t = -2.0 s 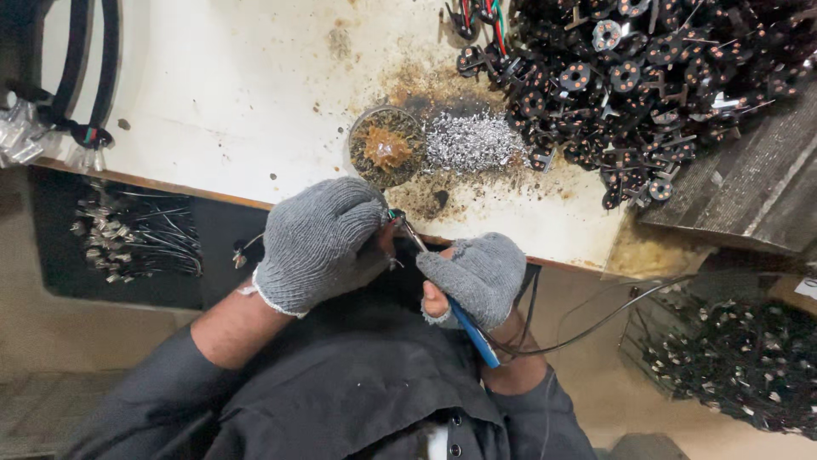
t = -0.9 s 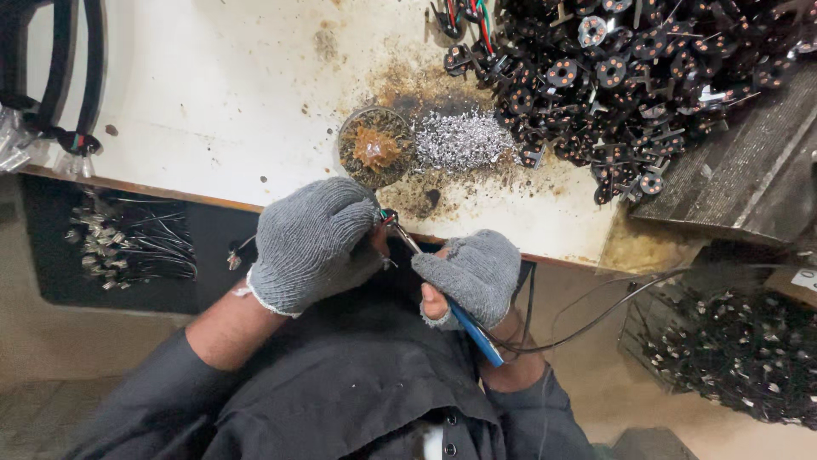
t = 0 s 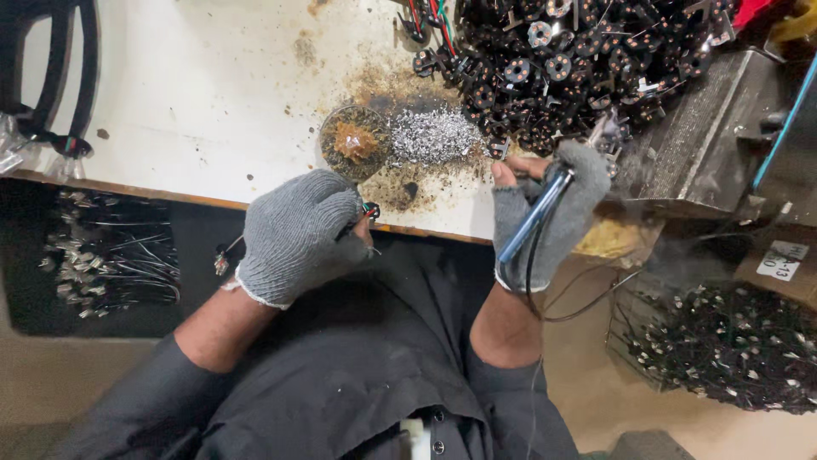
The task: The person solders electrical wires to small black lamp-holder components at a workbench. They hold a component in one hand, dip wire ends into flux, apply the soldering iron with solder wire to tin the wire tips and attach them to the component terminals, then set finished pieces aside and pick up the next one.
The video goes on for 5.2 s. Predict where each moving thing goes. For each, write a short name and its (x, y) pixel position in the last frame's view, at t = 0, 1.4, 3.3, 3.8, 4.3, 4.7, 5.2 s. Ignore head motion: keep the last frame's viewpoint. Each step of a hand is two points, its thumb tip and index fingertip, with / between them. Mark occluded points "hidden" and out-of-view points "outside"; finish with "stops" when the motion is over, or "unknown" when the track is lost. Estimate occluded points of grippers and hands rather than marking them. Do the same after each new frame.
blue-handled soldering iron: (553, 194) (441, 201) (472, 214) (440, 217) (440, 221) (471, 233) (448, 266)
black sleeved cable with colored wires: (294, 221) (291, 218) outside outside outside outside hidden
black sleeved cable with colored wires: (89, 61) (89, 61) (89, 61) (89, 61) outside (293, 263) (336, 289)
small round black lamp holder: (498, 149) (410, 181) (412, 182) (405, 193) stops
left hand: (364, 219)/(351, 216) (362, 218)/(352, 214) (272, 94)/(268, 70) (330, 228)/(326, 223) (64, 77)/(43, 60) (255, 276)/(261, 262) (364, 295)/(361, 259)
right hand: (501, 169)/(562, 158) (409, 195)/(421, 170) (428, 187)/(438, 167) (416, 191)/(416, 182) (396, 205)/(412, 187) (395, 241)/(420, 204) (389, 260)/(403, 249)

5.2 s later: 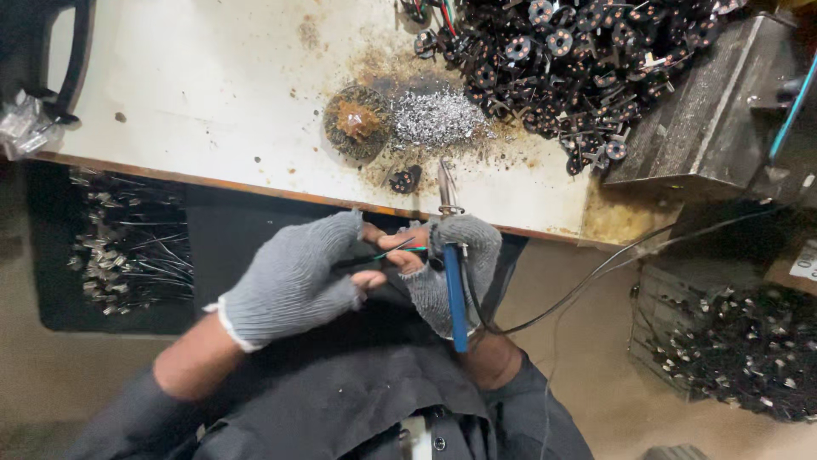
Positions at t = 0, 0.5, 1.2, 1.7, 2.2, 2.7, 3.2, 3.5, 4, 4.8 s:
blue-handled soldering iron: (452, 253) (482, 255) (473, 247) (470, 246) (467, 249) (472, 211) (463, 211) (452, 212) (444, 223) (448, 267)
black sleeved cable with colored wires: (334, 267) (336, 248) (328, 256) (327, 255) (324, 257) (245, 136) (259, 136) (258, 135) (302, 224) (317, 222)
small round black lamp holder: (405, 180) (405, 180) (405, 180) (405, 180) (405, 180) (401, 185) (400, 186) (400, 186) (385, 197) (388, 200)
left hand: (368, 284)/(365, 248) (377, 245)/(375, 236) (386, 260)/(379, 243) (380, 264)/(379, 246) (384, 273)/(371, 255) (313, 133)/(297, 134) (323, 140)/(305, 135) (327, 136)/(305, 131) (360, 223)/(352, 215) (368, 221)/(362, 210)
right hand: (392, 247)/(407, 237) (413, 242)/(444, 234) (406, 249)/(444, 223) (403, 254)/(460, 217) (404, 248)/(447, 225) (420, 192)/(434, 188) (410, 198)/(431, 188) (403, 208)/(419, 180) (390, 225)/(407, 197) (415, 257)/(425, 233)

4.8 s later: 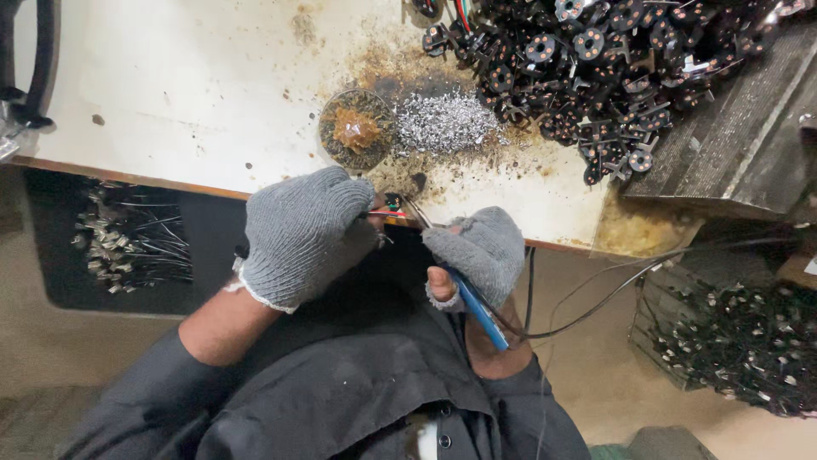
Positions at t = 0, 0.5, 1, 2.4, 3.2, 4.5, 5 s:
blue-handled soldering iron: (453, 273) (452, 274) (448, 276) (456, 276) (455, 273) (478, 228) (477, 232)
left hand: (371, 222)/(364, 212) (380, 219)/(363, 214) (381, 224)/(366, 215) (383, 232)/(362, 217) (382, 229)/(364, 216) (377, 221)/(366, 211) (381, 246)/(384, 225)
right hand: (419, 262)/(431, 236) (424, 262)/(425, 241) (423, 265)/(422, 247) (433, 268)/(435, 243) (431, 265)/(436, 241) (412, 222)/(464, 201) (413, 228)/(422, 219)

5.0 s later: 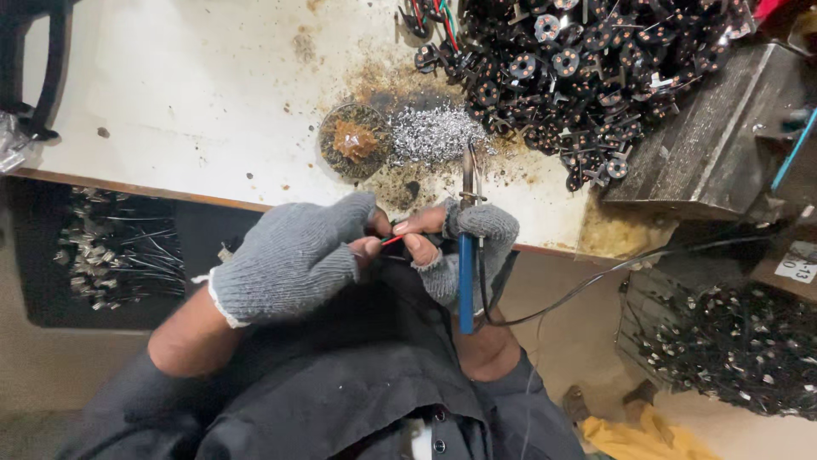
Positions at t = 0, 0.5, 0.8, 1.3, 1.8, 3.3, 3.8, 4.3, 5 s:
blue-handled soldering iron: (467, 238) (470, 239) (466, 240) (466, 263) (481, 224) (469, 250) (426, 237) (422, 240) (440, 279)
black sleeved cable with colored wires: (319, 249) (325, 243) (323, 246) (324, 260) (245, 157) (321, 262) (306, 238) stops
small round black lamp holder: (389, 201) (391, 190) (388, 188) (369, 200) (287, 74) (398, 230) (374, 212) stops
left hand: (376, 253)/(379, 232) (382, 244)/(378, 236) (382, 252)/(375, 238) (385, 265)/(370, 259) (312, 151)/(294, 146) (377, 295)/(359, 285) (363, 238)/(351, 224) (366, 234)/(354, 222) (365, 221)/(351, 222)
right hand: (406, 235)/(414, 226) (397, 250)/(430, 226) (397, 238)/(415, 237) (397, 256)/(441, 243) (419, 214)/(477, 202) (392, 243)/(413, 213) (380, 221)/(387, 203) (374, 232)/(393, 217) (400, 280)/(412, 236)

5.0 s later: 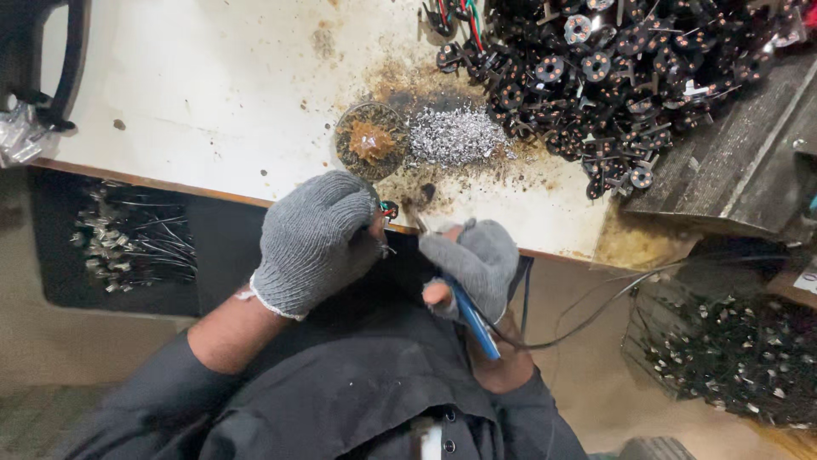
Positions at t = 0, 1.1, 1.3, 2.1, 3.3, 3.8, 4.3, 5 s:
blue-handled soldering iron: (453, 284) (443, 282) (448, 287) (444, 282) (615, 199) (603, 211) (527, 235) (504, 244)
small round black lamp holder: hidden hidden hidden hidden hidden (542, 167) (479, 192) (449, 223)
small round black lamp holder: hidden hidden hidden hidden hidden (554, 158) (482, 167) (472, 195)
right hand: (412, 283)/(426, 239) (420, 272)/(425, 257) (424, 277)/(428, 259) (418, 271)/(420, 256) (564, 164)/(600, 158) (551, 180)/(584, 180) (487, 204)/(499, 204) (443, 233)/(486, 216)

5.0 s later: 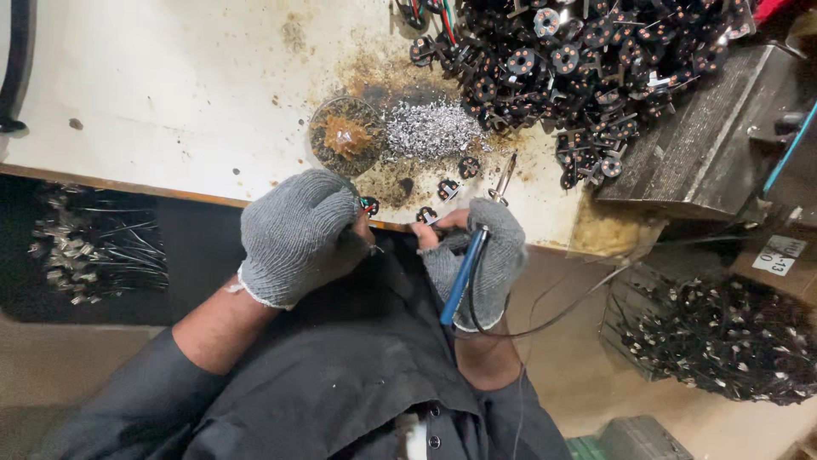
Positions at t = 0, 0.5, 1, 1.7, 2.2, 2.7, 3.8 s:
blue-handled soldering iron: (481, 236) (491, 195) (435, 229) (462, 245) (467, 252) (436, 231) (508, 257)
black sleeved cable with colored wires: (303, 230) (304, 230) (304, 229) (309, 230) (311, 247) hidden hidden
black sleeved cable with colored wires: (22, 49) (22, 49) (22, 49) (22, 49) (22, 49) (22, 49) (333, 268)
small round black lamp holder: (369, 206) (370, 203) (369, 204) (384, 212) (405, 233) hidden hidden
small round black lamp holder: (426, 217) (418, 204) (408, 188) (404, 195) stops
small round black lamp holder: (448, 189) (451, 174) (475, 155) stops
left hand: (360, 217)/(350, 215) (359, 213)/(351, 211) (361, 213)/(353, 211) (371, 220)/(358, 219) (332, 276)/(337, 237) unknown
right hand: (422, 228)/(463, 210) (449, 175)/(459, 164) (418, 211)/(406, 206) (397, 239)/(445, 206) (391, 249)/(415, 218) (417, 208)/(416, 208) (420, 240)/(433, 225)

